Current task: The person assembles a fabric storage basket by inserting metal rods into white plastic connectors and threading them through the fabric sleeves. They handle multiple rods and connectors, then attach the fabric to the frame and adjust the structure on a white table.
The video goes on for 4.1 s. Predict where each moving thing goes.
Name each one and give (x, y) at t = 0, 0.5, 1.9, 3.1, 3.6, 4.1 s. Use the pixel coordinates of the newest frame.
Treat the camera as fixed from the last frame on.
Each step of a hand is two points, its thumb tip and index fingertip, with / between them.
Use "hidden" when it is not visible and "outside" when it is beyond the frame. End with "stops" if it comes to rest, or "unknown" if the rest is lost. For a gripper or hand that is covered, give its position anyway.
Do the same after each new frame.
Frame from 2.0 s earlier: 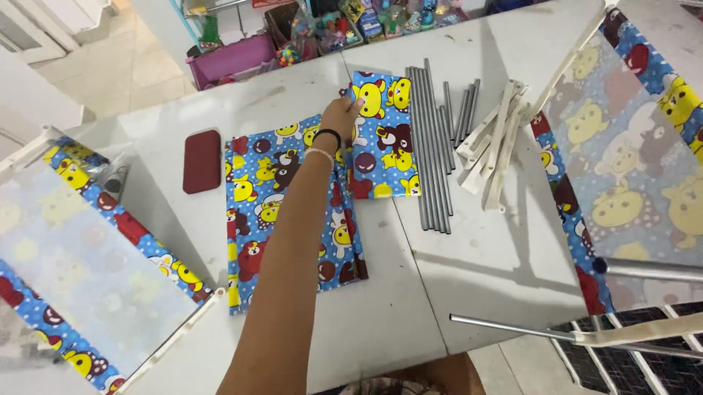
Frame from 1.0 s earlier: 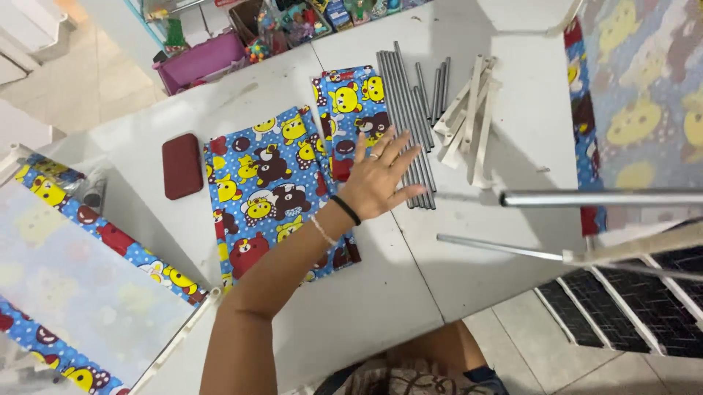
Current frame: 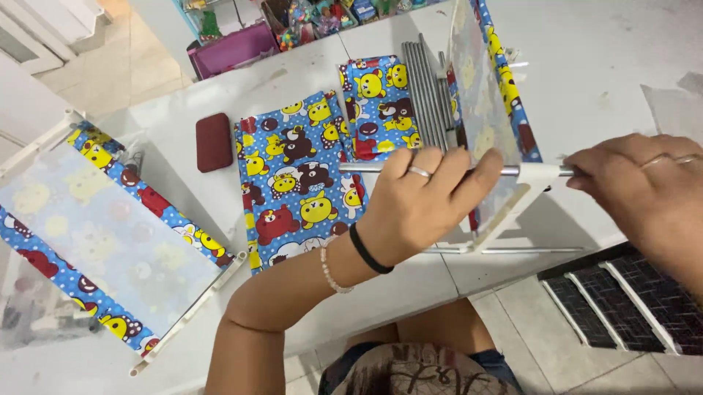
cartoon fabric panel with white end brackets: (489, 110) (482, 100) (480, 110) (533, 99) (273, 143) (261, 149)
short metal rod: (423, 168) (423, 173) (409, 226) (414, 313) (381, 355) (327, 242)
short metal rod: (615, 171) (605, 186) hidden hidden hidden (336, 266)
short metal rod: (437, 250) (437, 250) (437, 250) (413, 205) (276, 281) (268, 283)
short metal rod: (533, 250) (533, 250) (533, 250) hidden (385, 223) (368, 229)
left hand: (487, 162)/(494, 156) (539, 194)/(517, 166) (413, 226)/(431, 226) (411, 316)/(420, 314) (382, 349)/(398, 352) (347, 258)/(359, 265)
right hand: (566, 189)/(573, 147) (541, 188)/(565, 170) (627, 273)/(580, 296) (504, 181)/(519, 189) (314, 244)/(305, 231) (343, 233)/(330, 212)

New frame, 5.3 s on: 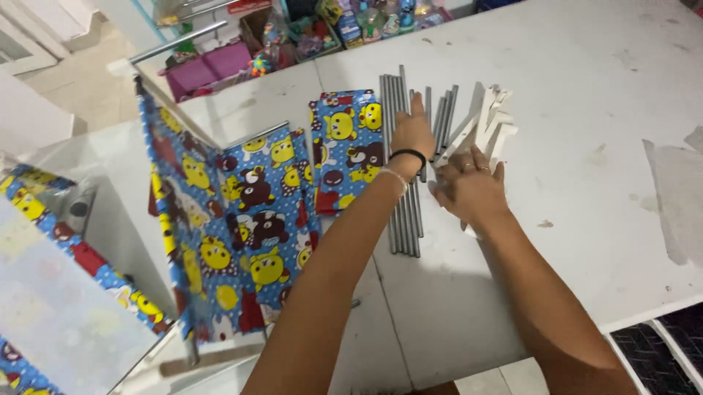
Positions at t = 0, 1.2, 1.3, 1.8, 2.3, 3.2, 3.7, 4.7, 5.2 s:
cartoon fabric panel with white end brackets: (192, 214) (192, 214) (192, 214) (192, 214) (192, 214) (192, 214) (223, 239) (204, 247) (190, 253)
short metal rod: outside outside outside outside outside outside (202, 384) outside outside
short metal rod: outside outside outside outside outside outside (246, 381) outside outside
pile of white plastic connectors: (483, 137) (498, 144) (500, 150) (499, 149) (487, 141) (480, 151) stops
bunch of short metal rods: (439, 123) (446, 149) (445, 153) stops
left hand: (422, 131)/(414, 98) (467, 173)/(445, 142) (454, 174)/(441, 147) (487, 167)/(515, 144) (493, 187)/(504, 181) outside (270, 352)/(263, 343) (255, 374)/(261, 355) (263, 374)/(255, 368)
right hand: (436, 195)/(441, 173) (496, 189)/(489, 158) (513, 183)/(517, 151) (519, 248)/(534, 202) (528, 211)/(530, 189) (406, 272)/(407, 250) (290, 342)/(286, 332) (279, 362)/(286, 348) (273, 368)/(293, 357)

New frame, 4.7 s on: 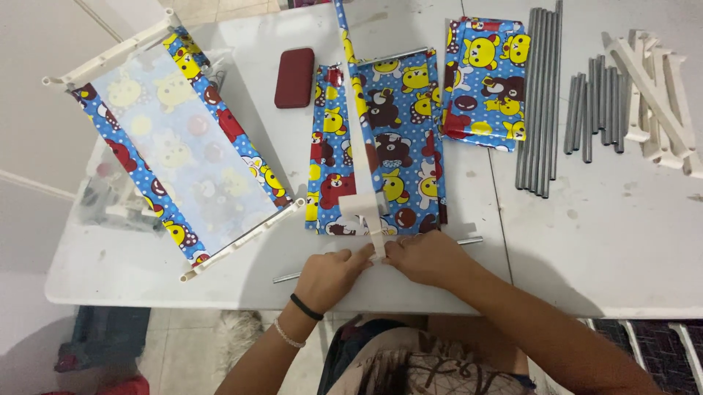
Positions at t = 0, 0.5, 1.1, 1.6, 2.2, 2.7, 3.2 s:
cartoon fabric panel with white end brackets: (358, 126) (346, 128) (335, 126) (348, 125) (363, 123) stops
short metal rod: (319, 272) (319, 268) (316, 272) (315, 274) (402, 316) (512, 260) hidden
short metal rod: (437, 247) (436, 248) (434, 246) (437, 253) (459, 265) (524, 277) (600, 101)
left hand: (365, 260)/(374, 246) (370, 264)/(364, 257) (364, 265)/(358, 261) (362, 264)/(355, 266) (406, 325)/(411, 329) (520, 275)/(518, 258) (428, 336)/(424, 322)
right hand: (387, 258)/(393, 248) (382, 260)/(400, 257) (381, 260)/(386, 248) (382, 260)/(390, 253) (451, 272)/(438, 261) (505, 272)/(497, 244) (574, 132)/(594, 92)

